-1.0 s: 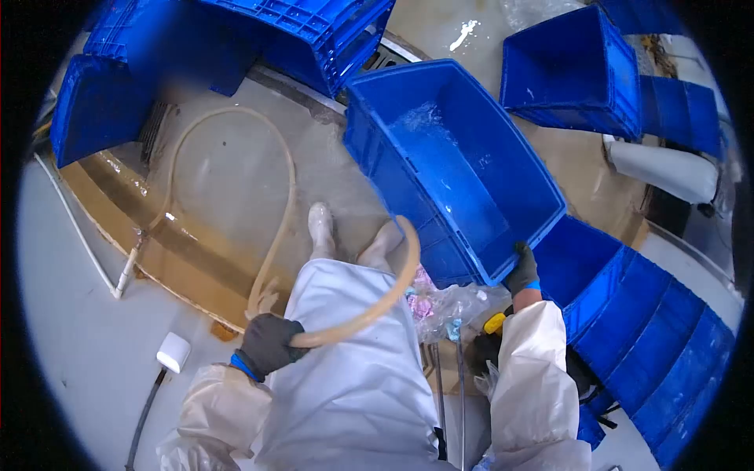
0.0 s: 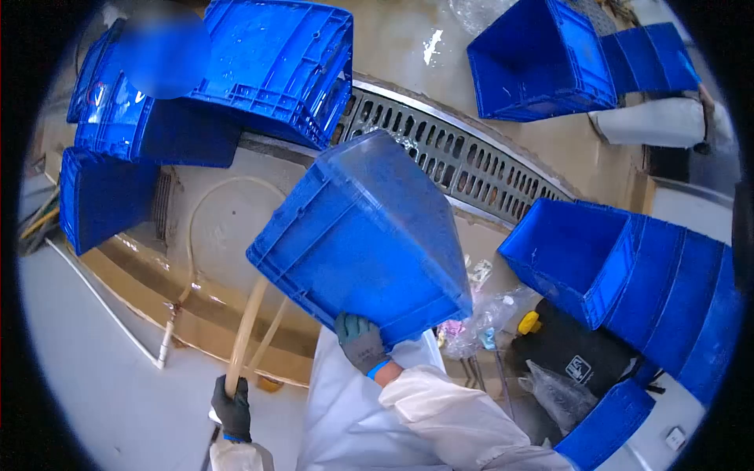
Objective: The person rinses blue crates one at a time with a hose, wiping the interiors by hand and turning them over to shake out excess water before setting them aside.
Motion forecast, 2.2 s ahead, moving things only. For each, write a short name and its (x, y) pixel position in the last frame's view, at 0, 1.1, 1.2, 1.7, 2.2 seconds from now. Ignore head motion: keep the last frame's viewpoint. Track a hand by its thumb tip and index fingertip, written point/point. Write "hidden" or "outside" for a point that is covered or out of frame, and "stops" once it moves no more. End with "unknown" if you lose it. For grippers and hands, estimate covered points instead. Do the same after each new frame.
blue plastic crate: (363, 241) (524, 236) (530, 243) (553, 205) (540, 202)
beige rubber hose: (245, 330) (264, 268) (268, 268) (320, 233) (330, 219)
left hand: (242, 381)/(236, 382) (239, 342)/(225, 334) (245, 337)/(232, 334) (290, 307)/(280, 301) (308, 284)/(297, 281)
right hand: (346, 330)/(344, 313) (532, 301)/(540, 294) (537, 298)/(548, 293) (568, 139)/(592, 131) (573, 85)/(576, 79)

